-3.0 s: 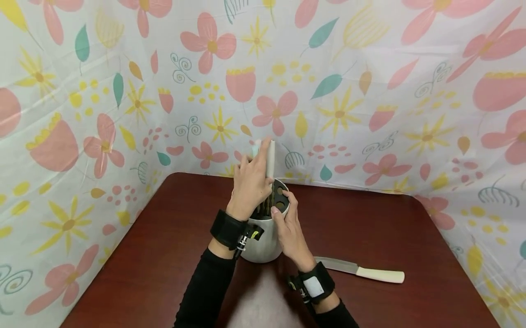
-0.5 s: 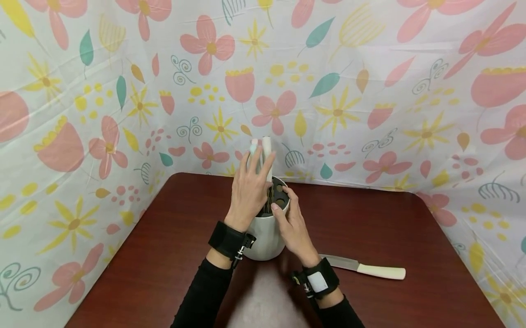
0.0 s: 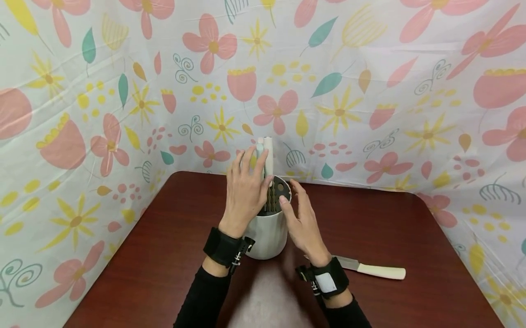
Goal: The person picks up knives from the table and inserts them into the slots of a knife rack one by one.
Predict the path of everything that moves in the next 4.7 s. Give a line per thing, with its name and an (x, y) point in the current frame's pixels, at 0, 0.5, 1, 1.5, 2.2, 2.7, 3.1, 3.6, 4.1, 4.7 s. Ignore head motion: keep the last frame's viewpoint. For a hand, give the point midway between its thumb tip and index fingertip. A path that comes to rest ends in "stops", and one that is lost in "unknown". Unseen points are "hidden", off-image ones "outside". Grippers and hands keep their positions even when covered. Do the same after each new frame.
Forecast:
left hand: (277, 164) (283, 182) (299, 207) (304, 226) (307, 253) (313, 259) (321, 266) (342, 286) (353, 297) (351, 299)
right hand: (294, 189) (300, 194) (322, 209) (327, 225) (322, 243) (348, 231) (384, 233) (394, 248) (403, 266) (404, 277)

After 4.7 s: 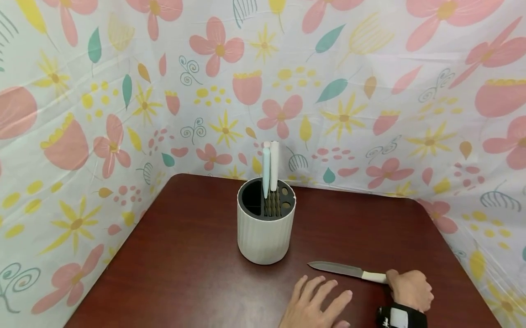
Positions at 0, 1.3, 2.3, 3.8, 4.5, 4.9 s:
cream-handled knife: (363, 274) (372, 270) (387, 256) (378, 235) (363, 219) (361, 221)
left hand: (357, 305) (357, 300) (356, 286) (345, 260) (341, 246) (343, 243)
right hand: (406, 283) (419, 262) (430, 238) (416, 214) (384, 201) (367, 201)

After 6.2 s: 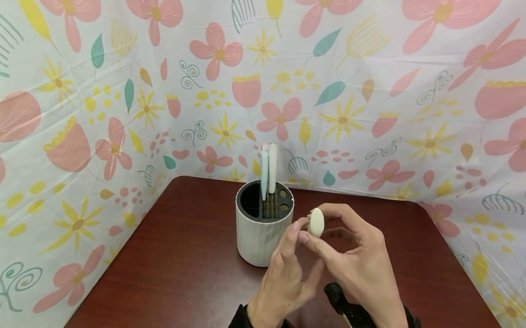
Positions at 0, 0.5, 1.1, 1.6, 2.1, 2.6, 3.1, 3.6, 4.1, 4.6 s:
cream-handled knife: (315, 223) (306, 235) (302, 246) (290, 246) (278, 239) (273, 238) (263, 225) (261, 205) (266, 196) (269, 193)
left hand: (320, 242) (313, 246) (306, 255) (303, 250) (294, 242) (289, 240) (278, 226) (274, 202) (277, 190) (278, 184)
right hand: (314, 229) (307, 242) (304, 252) (313, 229) (315, 188) (301, 192) (295, 195) stops

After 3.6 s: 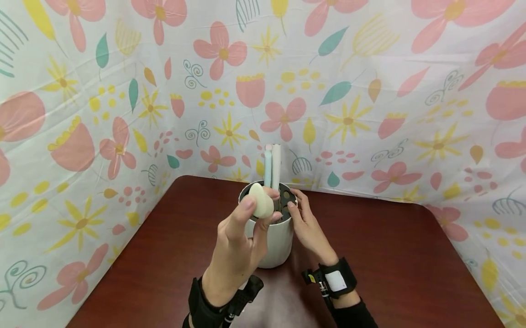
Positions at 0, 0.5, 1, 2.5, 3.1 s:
cream-handled knife: (264, 208) (269, 199) (272, 194) (276, 196) hidden
left hand: (277, 205) (280, 192) (282, 186) (287, 182) unknown

